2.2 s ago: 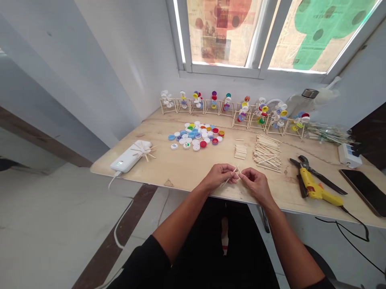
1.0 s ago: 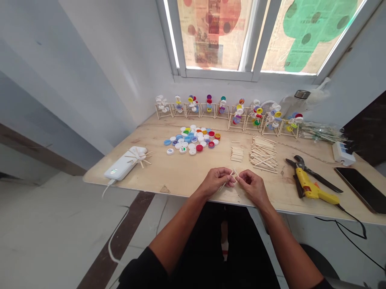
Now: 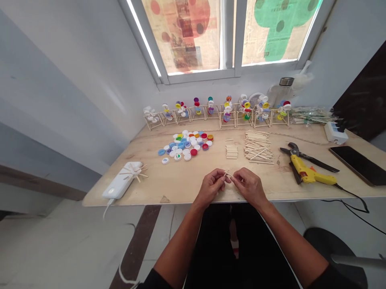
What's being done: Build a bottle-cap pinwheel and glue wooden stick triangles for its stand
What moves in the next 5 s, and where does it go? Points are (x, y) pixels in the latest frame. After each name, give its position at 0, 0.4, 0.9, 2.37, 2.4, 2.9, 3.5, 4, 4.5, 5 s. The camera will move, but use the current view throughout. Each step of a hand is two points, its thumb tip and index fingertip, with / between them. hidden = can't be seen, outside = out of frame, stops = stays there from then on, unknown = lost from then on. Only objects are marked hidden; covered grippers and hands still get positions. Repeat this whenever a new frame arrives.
yellow hot glue gun: (306, 172) (306, 172) (306, 172) (306, 172) (306, 172) (304, 172) (271, 188) (247, 194) stops
right hand: (233, 178)/(235, 182) (233, 179)/(234, 183) (230, 179)/(232, 183) (325, 186)/(323, 169) (324, 186)/(321, 169) (314, 179)/(306, 167) (267, 193)/(265, 186) (249, 200)/(247, 197) stops

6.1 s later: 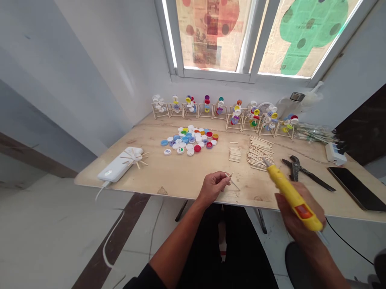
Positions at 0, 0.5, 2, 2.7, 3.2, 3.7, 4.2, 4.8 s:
yellow hot glue gun: (293, 197) (311, 189) (304, 187) stops
left hand: (232, 179)/(230, 183) (233, 180)/(231, 183) (231, 179)/(231, 180) (228, 178)/(232, 175) stops
right hand: (276, 195)/(279, 189) (312, 196)/(310, 185) (236, 187)/(235, 187) (239, 186)/(237, 185) stops

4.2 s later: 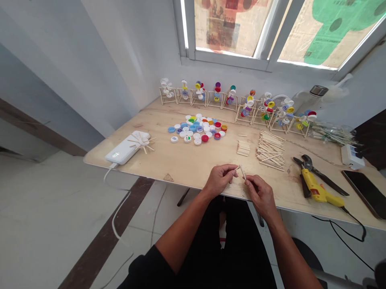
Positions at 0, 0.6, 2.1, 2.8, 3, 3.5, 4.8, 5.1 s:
thin wooden stick: (235, 170) (235, 171) (234, 170) (229, 179) stops
thin wooden stick: (243, 173) (243, 173) (244, 174) (246, 182) stops
left hand: (237, 172)/(241, 168) (238, 172)/(240, 170) (239, 173)/(239, 167) (217, 180)/(221, 179) (216, 184)/(220, 185) (217, 186)/(221, 188) (217, 179)/(219, 180) (220, 169)/(219, 172)
right hand: (247, 182)/(243, 180) (247, 182)/(243, 180) (248, 182)/(243, 181) (260, 190)/(255, 187) (257, 192)/(254, 192) (256, 193)/(252, 192) (257, 192)/(253, 192) (270, 183)/(265, 180)

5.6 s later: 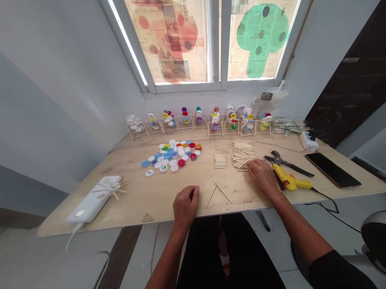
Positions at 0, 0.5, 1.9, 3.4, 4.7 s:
thin wooden stick: hidden hidden hidden (273, 180) (222, 205)
left hand: (198, 190)/(199, 192) (198, 190)/(199, 193) (243, 179)/(242, 163) (249, 172)/(255, 167) (209, 210)/(211, 204)
right hand: (250, 168)/(247, 168) (244, 167)/(242, 169) (263, 161)/(261, 160) (288, 178)/(287, 179) (238, 204)/(236, 205)

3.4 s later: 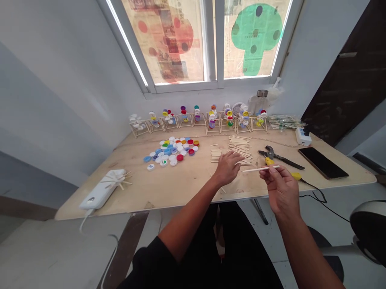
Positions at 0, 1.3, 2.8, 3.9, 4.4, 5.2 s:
thin wooden stick: (258, 169) (213, 193) stops
left hand: (239, 164)/(246, 160) (201, 198)/(203, 193) (202, 194)/(205, 195) stops
right hand: (270, 167)/(271, 169) (228, 193)/(227, 193) (230, 187)/(227, 186) (230, 187)/(226, 187) (280, 174)/(275, 170) (281, 175)/(278, 166)

